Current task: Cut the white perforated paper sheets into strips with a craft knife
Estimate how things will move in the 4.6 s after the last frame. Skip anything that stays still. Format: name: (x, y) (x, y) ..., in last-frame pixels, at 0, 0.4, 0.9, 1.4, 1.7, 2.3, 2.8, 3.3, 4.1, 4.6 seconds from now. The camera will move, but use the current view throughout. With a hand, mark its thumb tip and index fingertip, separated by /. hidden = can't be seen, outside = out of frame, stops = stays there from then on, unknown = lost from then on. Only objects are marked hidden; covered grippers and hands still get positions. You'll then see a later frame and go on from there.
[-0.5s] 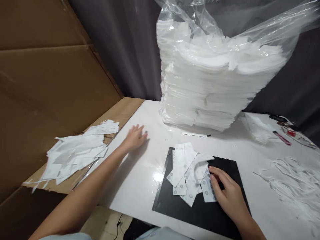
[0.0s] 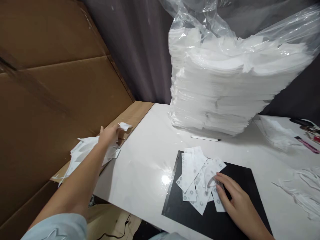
white craft knife: (206, 139) (206, 139) (206, 139) (206, 139) (206, 139) (206, 139) (203, 132) (210, 143) (218, 195) (213, 192)
pile of white printed paper strips: (201, 179) (201, 179) (199, 173) (215, 158) (219, 156) (212, 158) stops
white printed paper strip: hidden hidden hidden hidden (197, 146) (184, 168) (185, 169) (185, 169) (190, 161) (189, 166)
small bunch of white paper strips: (122, 129) (146, 123) (198, 165) hidden hidden hidden hidden hidden hidden hidden
left hand: (124, 127)/(122, 124) (147, 117)/(144, 110) (192, 164)/(193, 149) (209, 148)/(210, 137) (195, 135)/(198, 126) (186, 157)/(192, 144) (185, 169)/(189, 146) (184, 155)/(183, 149) (186, 181)/(195, 169) (189, 162)/(190, 150)
right hand: (218, 186)/(213, 179) (220, 182)/(215, 175) (200, 204)/(197, 176) (216, 178)/(209, 167) (229, 183)/(222, 164) (225, 168)/(218, 169) (212, 136)/(211, 137) (213, 146)/(211, 146) (207, 186)/(204, 178) (202, 183)/(199, 180)

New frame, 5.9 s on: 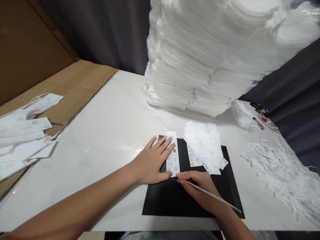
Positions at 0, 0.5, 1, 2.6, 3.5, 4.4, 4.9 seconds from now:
white craft knife: (209, 194) (206, 201) (225, 195) (216, 173) (240, 190) (216, 173) (215, 172)
white printed paper strip: (173, 155) (173, 155) (173, 160) (174, 175) (177, 175) (177, 175) (178, 172)
left hand: (171, 173)/(176, 145) (171, 174)/(176, 146) (173, 182)/(179, 152) (175, 173)/(172, 157) (173, 178)/(173, 156) (178, 166)/(178, 169) (169, 162)/(171, 167)
right hand: (180, 181)/(175, 181) (180, 182)/(173, 182) (204, 162)/(200, 161) (192, 152)/(191, 155) (222, 162)/(216, 159) (194, 152)/(192, 155) (192, 153)/(189, 155)

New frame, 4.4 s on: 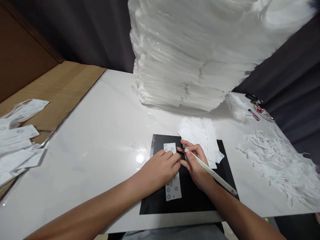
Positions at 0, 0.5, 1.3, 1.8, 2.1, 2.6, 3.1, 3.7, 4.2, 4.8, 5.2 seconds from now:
white craft knife: (209, 171) (206, 169) (211, 183) (215, 180) (210, 171) (193, 160) (199, 173) (215, 189) (215, 190) (212, 187) (212, 187)
white printed paper strip: (173, 175) (172, 171) (173, 176) (154, 157) (129, 160) (124, 155) stops
white printed paper strip: hidden hidden hidden hidden hidden (188, 150) (170, 170) (172, 179) (167, 181) (170, 163) (171, 161)
left hand: (173, 164)/(174, 167) (163, 162)/(166, 167) (173, 154)/(167, 144) (154, 136)/(155, 130) (133, 126)/(135, 125) (150, 125)/(149, 115) (161, 151)/(164, 132) (169, 157)/(176, 152) (162, 164)/(170, 152) (175, 177)/(181, 146) (174, 183)/(180, 149)
right hand: (187, 150)/(187, 152) (186, 151)/(184, 153) (185, 167)/(184, 161) (192, 159)/(193, 154) (200, 145)/(197, 145) (195, 143)/(198, 149) (185, 152)/(186, 153) (197, 164)/(190, 165) (204, 174)/(190, 161) (183, 185)/(186, 190) (184, 182)/(185, 188)

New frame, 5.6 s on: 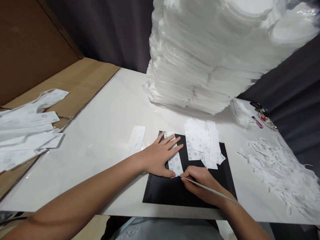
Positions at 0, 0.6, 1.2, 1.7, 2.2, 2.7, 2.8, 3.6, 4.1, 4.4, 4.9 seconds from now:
white craft knife: (209, 189) (213, 198) (220, 202) (210, 175) (202, 175) (227, 172) (236, 172) (201, 152) (207, 161) (222, 153) (223, 152)
white printed paper strip: (174, 157) (175, 153) (174, 157) (175, 162) (175, 162) (174, 166) (176, 172) (176, 174) (176, 174) (174, 176) (130, 154)
left hand: (176, 177)/(183, 146) (174, 182)/(182, 145) (176, 177)/(182, 144) (177, 166)/(179, 135) unknown
right hand: (184, 178)/(185, 184) (191, 169)/(186, 172) (198, 168)/(193, 165) (186, 161)/(185, 165) (181, 162)/(179, 164) (211, 153)/(208, 151) (214, 148)/(214, 150) (181, 147)/(178, 149) (194, 142)/(190, 142) (210, 135)/(208, 135) (211, 136)/(208, 138)

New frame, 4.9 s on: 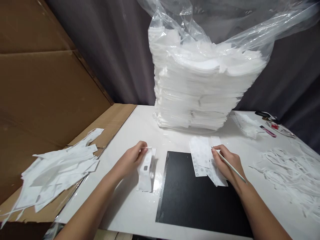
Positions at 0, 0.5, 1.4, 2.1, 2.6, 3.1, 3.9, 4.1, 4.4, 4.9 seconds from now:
white craft knife: (229, 165) (235, 160) (236, 164) (221, 173) (216, 198) (216, 215) (219, 208) (220, 212) (219, 213) (226, 228)
white printed paper strip: (146, 170) (151, 160) stops
white printed paper strip: hidden (198, 159) (185, 152) (177, 182) (179, 176) (179, 176) (182, 184) stops
left hand: (147, 150)/(146, 151) (201, 170)/(201, 162) (183, 136)/(180, 142) (180, 190)/(185, 164) (184, 192)/(189, 159) (184, 196)/(189, 161) (183, 207)/(193, 168) stops
right hand: (213, 150)/(213, 152) (220, 145)/(219, 147) (219, 146)/(218, 148) (196, 170)/(195, 173) (192, 195)/(191, 198) (189, 199)/(187, 202) (193, 210)/(192, 211) (193, 212)/(191, 214) (193, 213)/(190, 214) (192, 211)/(187, 209)

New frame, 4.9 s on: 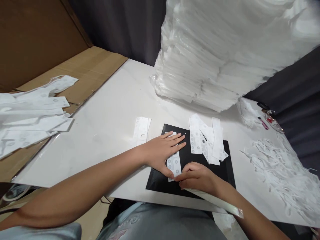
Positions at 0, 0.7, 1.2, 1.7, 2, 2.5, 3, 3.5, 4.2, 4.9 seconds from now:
white craft knife: (212, 200) (229, 171) (197, 140) (195, 140) (190, 154) (212, 166) (205, 177) (204, 179) (259, 174) (236, 163)
white printed paper strip: (174, 159) (174, 159) (173, 164) (173, 163) (173, 163) (173, 163) (175, 165) (175, 165) (175, 165) (136, 145)
right hand: (181, 184)/(175, 181) (195, 160)/(195, 163) (175, 136)/(174, 139) (174, 137)/(173, 141) (172, 141)/(171, 145) (184, 154)/(186, 161) (180, 163)/(179, 168) (181, 163)/(179, 168) (241, 151)/(240, 154) (223, 143)/(220, 143)

